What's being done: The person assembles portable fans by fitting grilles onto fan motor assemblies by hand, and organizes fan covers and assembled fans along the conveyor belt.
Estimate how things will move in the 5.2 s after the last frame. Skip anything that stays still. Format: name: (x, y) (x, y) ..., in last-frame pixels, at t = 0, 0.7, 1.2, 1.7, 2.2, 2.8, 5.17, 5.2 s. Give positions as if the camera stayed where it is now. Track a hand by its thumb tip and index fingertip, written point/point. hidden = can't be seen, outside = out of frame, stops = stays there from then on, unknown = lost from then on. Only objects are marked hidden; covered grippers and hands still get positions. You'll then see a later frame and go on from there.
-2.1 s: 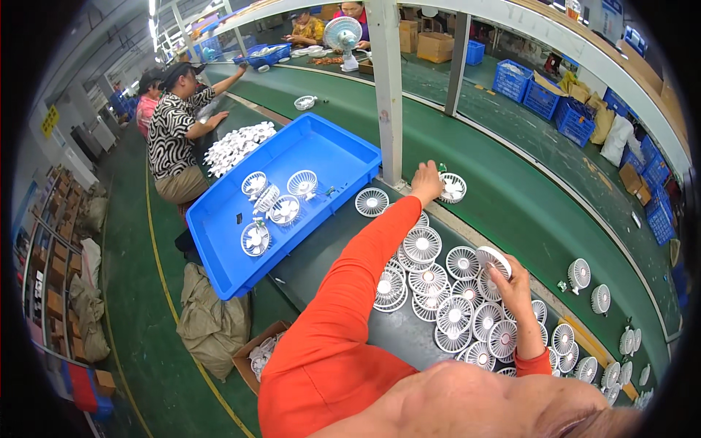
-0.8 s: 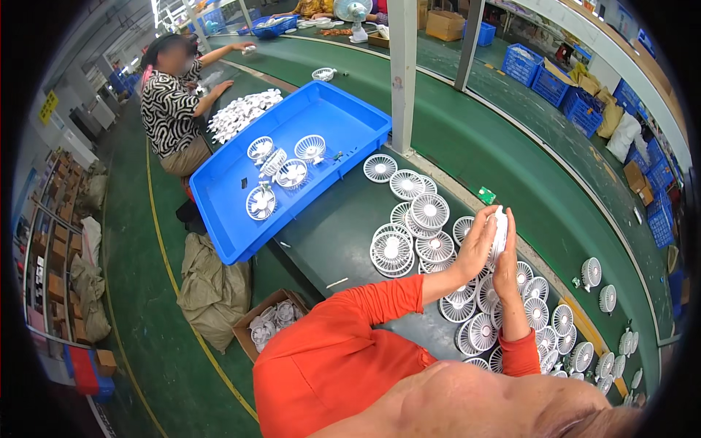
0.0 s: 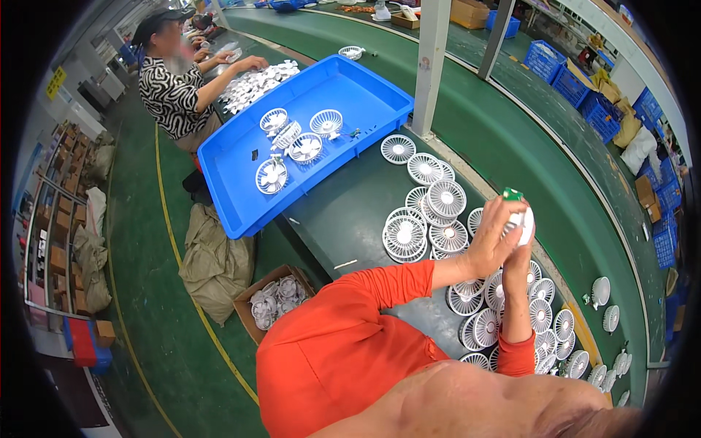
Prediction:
white fan motor assembly: (519, 224) (548, 234) (612, 301) stops
white round fan grille: (527, 224) (550, 234) (613, 301) stops
assembled white fan head: hidden hidden hidden (564, 395) (564, 395) (564, 388) (580, 411) (580, 411)
left hand: (521, 233)/(521, 209) (484, 228)/(490, 205) (412, 168)/(412, 151) (424, 168)/(432, 154) (437, 209)/(448, 197) (459, 231)/(473, 223) (483, 270)/(496, 266) (483, 269)/(495, 265)
right hand: (530, 243)/(525, 205) (547, 231)/(568, 220) (529, 280)/(541, 262) (526, 338)/(552, 325) (530, 327)/(550, 318) (563, 380)/(575, 377) (506, 419)/(536, 403) (504, 418)/(533, 401)

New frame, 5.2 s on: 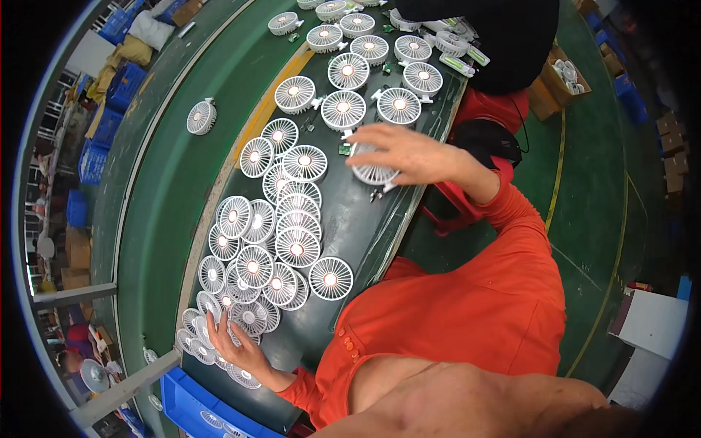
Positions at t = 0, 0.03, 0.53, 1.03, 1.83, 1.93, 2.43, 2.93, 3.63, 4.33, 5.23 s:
white fan motor assembly: (150, 356) (150, 356) (150, 356) (150, 356) (150, 356) (150, 356) (150, 356) (150, 356) (146, 308) (163, 306) (168, 389)
white round fan grille: (305, 163) (305, 163) (305, 163) (305, 163) (305, 163) (305, 163) (247, 191) (250, 196) (251, 208) (201, 251) (165, 377)
assembled white fan head: (375, 164) (373, 168) (370, 144) hidden hidden hidden hidden hidden hidden hidden hidden
left hand: (230, 324)/(222, 312) (230, 324)/(222, 313) (235, 316)/(226, 305) (221, 368)/(209, 372) (219, 325)/(201, 324) (223, 318)/(204, 315) (224, 320)/(205, 318) (227, 321)/(207, 318) (149, 306)/(146, 302) (159, 289)/(160, 287) (181, 333)/(171, 334)
right hand: (392, 179)/(352, 160) (391, 185)/(349, 169) (388, 163)/(351, 144) (316, 202)/(286, 199) (258, 205)/(224, 194) (264, 203)/(235, 193) (256, 206)/(230, 198) (258, 211)/(233, 199) (261, 213)/(236, 202) (228, 237)/(185, 230) (175, 328)/(165, 314)

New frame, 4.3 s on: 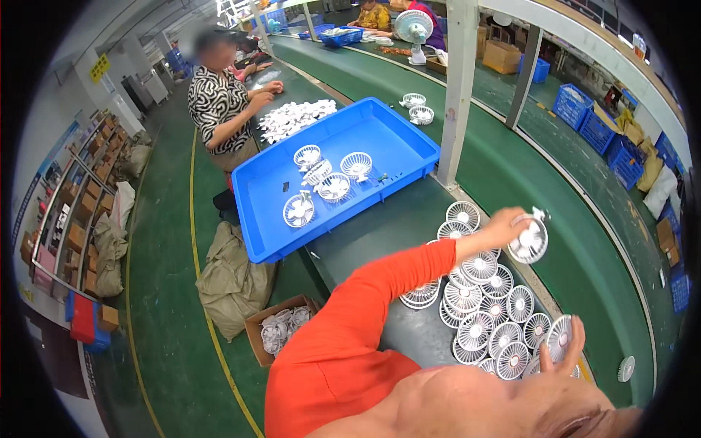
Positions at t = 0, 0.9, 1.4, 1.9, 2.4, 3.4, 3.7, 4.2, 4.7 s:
white fan motor assembly: (528, 239) (510, 249) (565, 266) (615, 328) stops
white round fan grille: (560, 337) (521, 254) (566, 266) (616, 328) stops
white fan motor assembly: (421, 114) (421, 114) (421, 114) (421, 114) (421, 114) (481, 166) (487, 175) (504, 193) (497, 209)
white round fan grille: hidden (472, 259) (469, 260) (468, 260) (479, 269) (478, 267) (479, 266) (489, 256) (480, 271)
left hand: (528, 224)/(525, 220) (517, 272)/(518, 251) (514, 265)/(518, 240) (484, 192)/(484, 171) (468, 158)/(466, 147) (479, 162)/(479, 156) (479, 170)/(478, 164) (505, 187)/(502, 177) (505, 205)/(506, 203)
right hand: (545, 349)/(574, 319) (526, 270)/(526, 243) (557, 265)/(572, 257) (461, 291)/(468, 254) (469, 297)/(481, 264) (471, 294)/(485, 264) (471, 295)/(484, 264) (490, 283)/(501, 254) (491, 293)/(492, 273)

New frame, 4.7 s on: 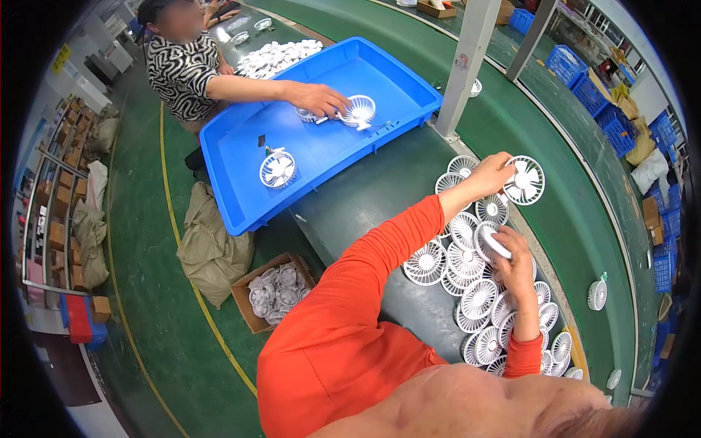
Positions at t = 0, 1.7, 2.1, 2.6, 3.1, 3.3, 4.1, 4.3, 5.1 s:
white fan motor assembly: (522, 181) (561, 218) (605, 334) stops
white round fan grille: (493, 242) (563, 219) (606, 334) stops
white fan motor assembly: (474, 88) (474, 88) (506, 111) (514, 135) (528, 150) (526, 160) (484, 175) (479, 156) (554, 217)
white round fan grille: (467, 231) (467, 231) (488, 237) (490, 239) (505, 236) (531, 220) (499, 179) (499, 167) (555, 219)
left hand: (514, 167)/(514, 164) (523, 187)/(519, 162) (497, 134)/(489, 124) (502, 126)/(501, 118) (512, 134)/(507, 129) (506, 138)/(511, 143) (483, 153)/(498, 153) (492, 166)/(495, 153) (490, 208)/(493, 196)
right hand: (495, 258)/(497, 238) (547, 221)/(562, 205) (466, 262)/(475, 226) (471, 261)/(480, 228) (495, 247)/(494, 227) (519, 224)/(520, 209) (487, 194)/(511, 156) (504, 186)/(506, 155) (542, 228)/(558, 203)

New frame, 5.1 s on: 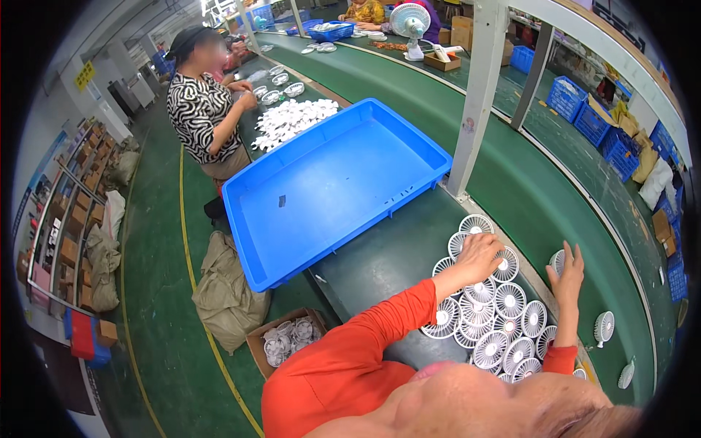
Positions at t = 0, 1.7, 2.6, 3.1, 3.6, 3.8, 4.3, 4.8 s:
white fan motor assembly: (559, 263) (604, 347) stops
white round fan grille: (561, 263) (606, 347) stops
left hand: (498, 261)/(501, 248) (491, 265)/(493, 258) (387, 120)/(372, 106) (475, 248)/(478, 241) (476, 251)/(479, 246) (475, 250)/(478, 246) (475, 250)/(477, 247) (462, 229)/(464, 217)
right hand: (550, 272)/(564, 246) (489, 301)/(496, 279) (493, 284)/(500, 261) (491, 282)/(500, 257) stops

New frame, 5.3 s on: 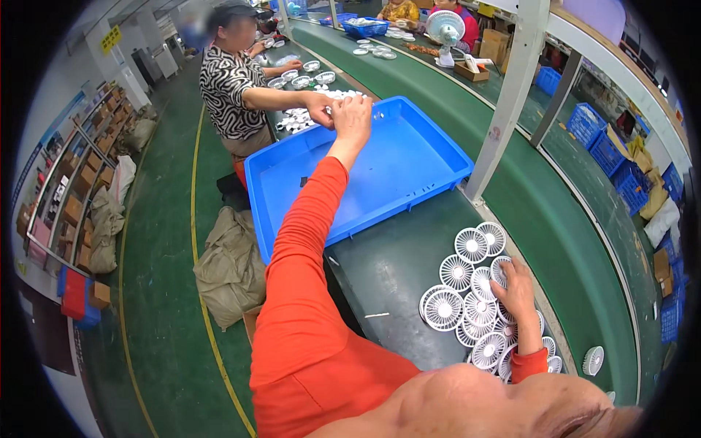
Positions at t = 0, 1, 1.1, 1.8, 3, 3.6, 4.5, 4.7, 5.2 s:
white fan motor assembly: (344, 102) (547, 272) (547, 276) (533, 294) (556, 309) hidden hidden hidden hidden
white round fan grille: (503, 272) (530, 279) (530, 281) (549, 306) (541, 291) hidden hidden hidden hidden
white round fan grille: (472, 245) (472, 245) (472, 245) (472, 245) (472, 245) (472, 245) (470, 242) (480, 255) (494, 277)
left hand: (367, 110)/(367, 105) (516, 272)/(532, 251) (518, 269)/(532, 246) (523, 267)/(521, 267) (548, 294)/(549, 276) (526, 354)/(539, 347) (491, 265)/(493, 239) (494, 279)/(504, 256) (482, 294)/(494, 285)
right hand: (493, 286)/(504, 265) (545, 283)/(543, 272) (542, 280)/(541, 269) (558, 304)/(559, 293) (541, 293)/(546, 276) (557, 412)/(572, 406) (581, 410)/(592, 405) (565, 402)/(579, 393) (536, 389)/(551, 380)

